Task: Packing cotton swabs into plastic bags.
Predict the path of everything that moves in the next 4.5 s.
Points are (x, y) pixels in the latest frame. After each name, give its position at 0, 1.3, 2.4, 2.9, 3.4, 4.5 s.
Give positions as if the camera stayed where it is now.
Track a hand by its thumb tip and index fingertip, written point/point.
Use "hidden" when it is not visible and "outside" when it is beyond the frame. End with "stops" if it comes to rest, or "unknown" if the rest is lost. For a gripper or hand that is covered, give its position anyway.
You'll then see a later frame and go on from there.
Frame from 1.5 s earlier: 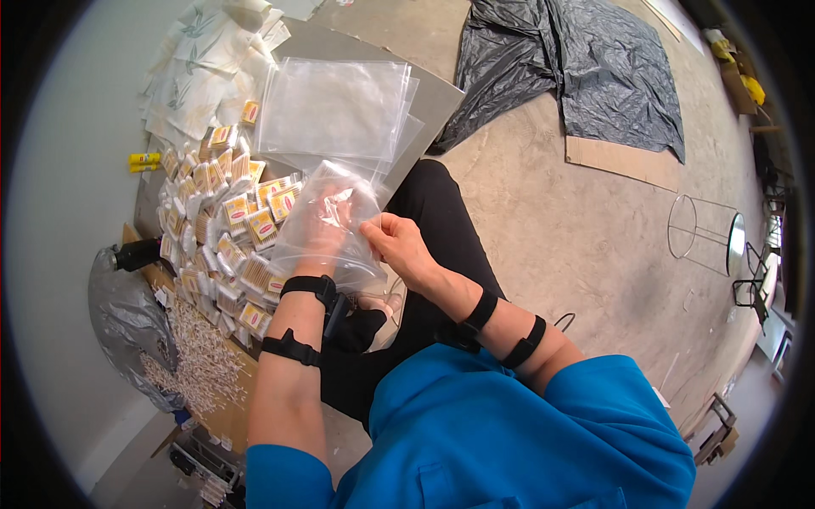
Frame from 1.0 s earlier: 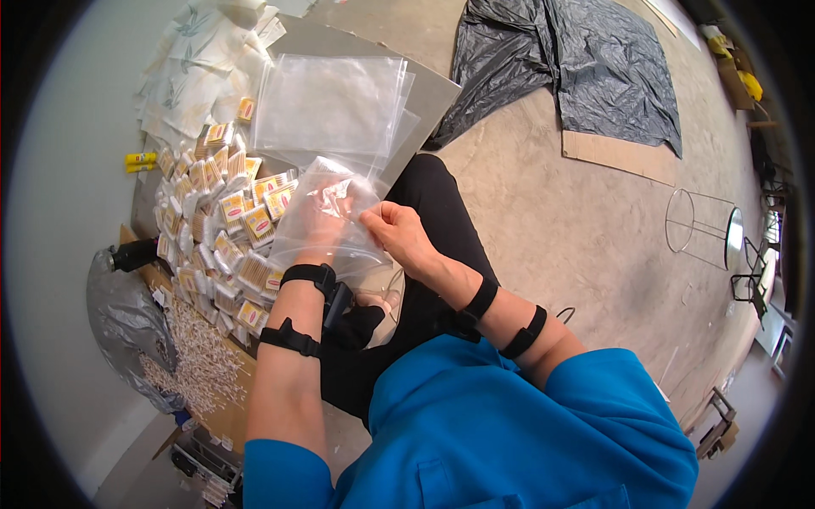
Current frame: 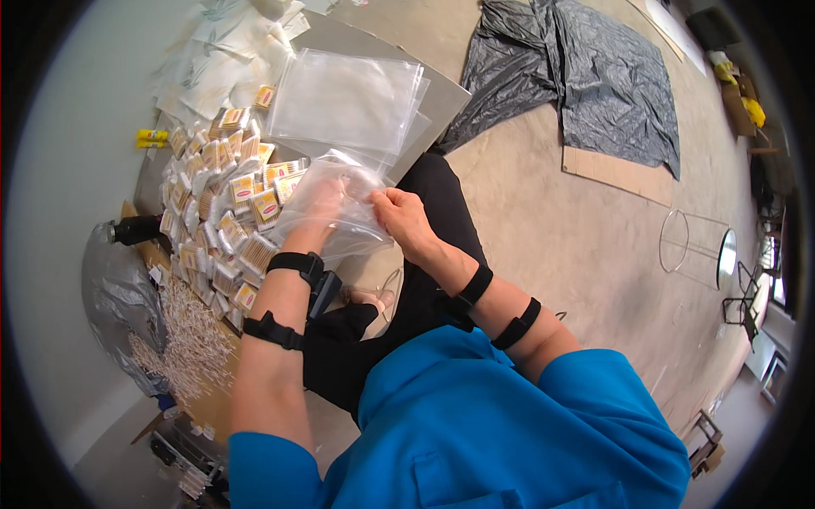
clear plastic bag: (334, 204) (294, 254) (294, 254) (294, 254) (285, 248) (286, 270)
small pack of cotton swabs: hidden (309, 213) (299, 291) (335, 230) (321, 189) (350, 192)
left hand: (352, 192)/(352, 188) (351, 276)/(357, 268) (296, 296)/(300, 281) (357, 238)/(349, 235) (342, 215)/(345, 213) (331, 216)/(329, 213)
right hand: (371, 196)/(366, 208) (314, 221)/(322, 213) (323, 313)/(296, 299) (345, 264)/(346, 227) (343, 200)/(322, 169) (388, 215)/(359, 197)

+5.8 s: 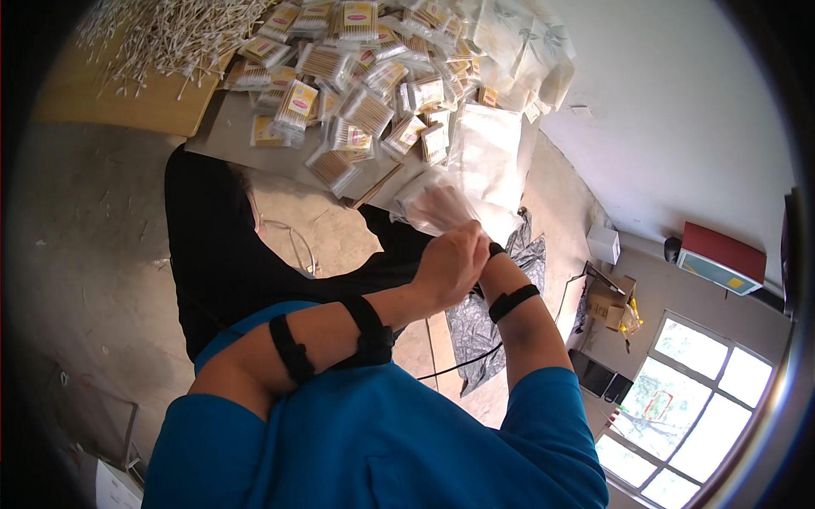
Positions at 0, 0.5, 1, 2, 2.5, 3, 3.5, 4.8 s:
clear plastic bag: (442, 206) (443, 215) (446, 215) (432, 222) (434, 217) (440, 213) (460, 227) (473, 221)
small pack of cotton swabs: (418, 204) (411, 204) (408, 205) (398, 215) (402, 208) (395, 191) (398, 194) (405, 167)
left hand: (485, 238)/(472, 244) (455, 243)/(424, 253) (460, 235)/(440, 256) (456, 250)/(446, 262) (442, 232)/(435, 244) (409, 230)/(399, 237) (450, 306)/(458, 305) (396, 195)/(391, 180)
right hand: (413, 204)/(421, 188) (415, 208)/(427, 202) (418, 208)/(426, 202) (393, 213)/(411, 207) (425, 214)/(421, 211) (417, 192)/(406, 185) (430, 225)/(417, 212) (391, 252)/(426, 225)

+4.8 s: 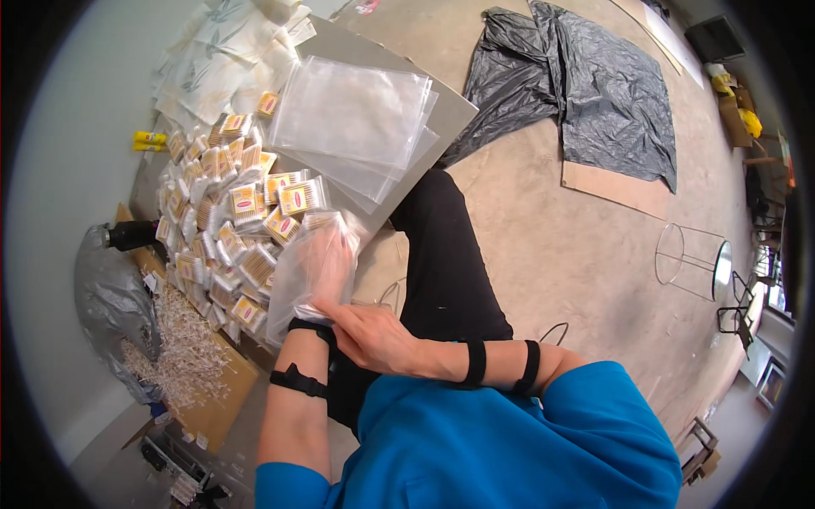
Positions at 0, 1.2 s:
left hand: (348, 240)/(335, 238) (333, 255)/(331, 227)

